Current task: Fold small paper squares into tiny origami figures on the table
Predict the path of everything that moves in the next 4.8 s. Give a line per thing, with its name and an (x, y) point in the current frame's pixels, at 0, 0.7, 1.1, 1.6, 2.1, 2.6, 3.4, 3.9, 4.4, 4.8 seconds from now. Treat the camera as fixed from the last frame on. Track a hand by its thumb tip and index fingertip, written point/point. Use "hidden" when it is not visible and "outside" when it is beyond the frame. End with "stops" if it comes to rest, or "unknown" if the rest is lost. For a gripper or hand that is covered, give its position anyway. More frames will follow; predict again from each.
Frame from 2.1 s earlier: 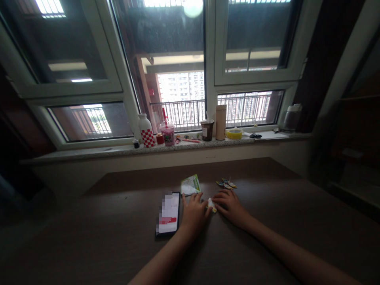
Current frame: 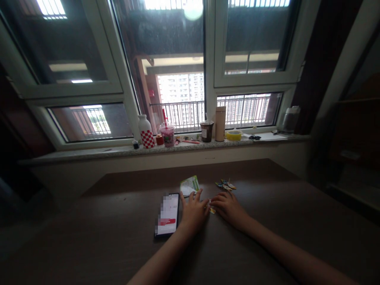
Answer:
small folded printed paper: (212, 208) (210, 206) (210, 206) (211, 206) (211, 206) (215, 197) (211, 201) (210, 203) (209, 206) (209, 207)
left hand: (209, 206)/(210, 200) (213, 209)/(209, 209) (211, 209)/(208, 211) (206, 207)/(205, 205) (207, 208)/(207, 208) (205, 205)/(206, 204) (206, 206)/(209, 203) stops
right hand: (215, 208)/(209, 206) (214, 208)/(209, 206) (215, 208)/(209, 205) (215, 207)/(213, 201) (216, 207)/(214, 202) (220, 199)/(220, 199) (215, 208)/(212, 204) (216, 207)/(211, 204) (214, 206)/(210, 203) (214, 208)/(208, 202)

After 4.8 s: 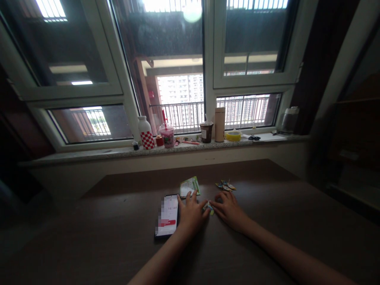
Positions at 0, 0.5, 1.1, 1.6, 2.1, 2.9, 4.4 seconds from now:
left hand: (209, 209)/(208, 201) (209, 209)/(207, 201) (209, 209)/(207, 201) (209, 209)/(208, 200) (210, 211)/(207, 206) (210, 211)/(207, 209) (209, 212)/(210, 204)
right hand: (214, 209)/(208, 202) (214, 208)/(211, 204) (215, 208)/(218, 208) (213, 212)/(207, 207) (213, 211)/(207, 207) (214, 212)/(207, 207) (222, 207)/(214, 203)

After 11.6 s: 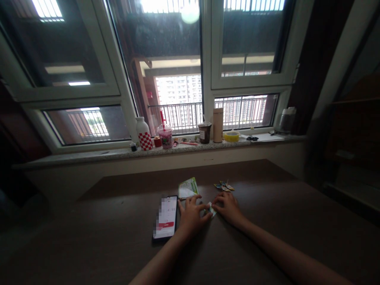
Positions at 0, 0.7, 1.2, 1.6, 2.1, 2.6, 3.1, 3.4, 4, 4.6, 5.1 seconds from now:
right hand: (213, 205)/(212, 205) (213, 205)/(213, 204) (217, 203)/(215, 202) (215, 205)/(215, 205) (215, 203)/(214, 204) (214, 205)/(214, 207) (214, 208)/(214, 210) (214, 208)/(214, 209) (215, 212)/(214, 212) (214, 211)/(214, 212) (215, 216)/(214, 216)

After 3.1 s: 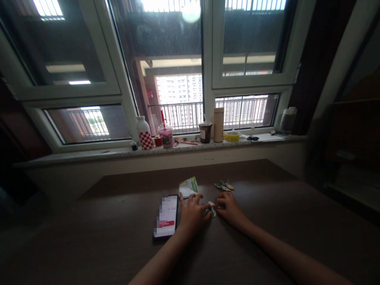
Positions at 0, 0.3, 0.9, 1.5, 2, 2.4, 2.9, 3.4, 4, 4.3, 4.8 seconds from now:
right hand: (214, 207)/(215, 209) (214, 207)/(214, 208) (215, 211)/(214, 211) (214, 210)/(214, 211) (215, 215)/(214, 215) (215, 210)/(215, 210) (215, 215)/(214, 214) (215, 206)/(215, 206) (215, 209)/(214, 205) (215, 216)/(214, 206) (215, 210)/(216, 211)

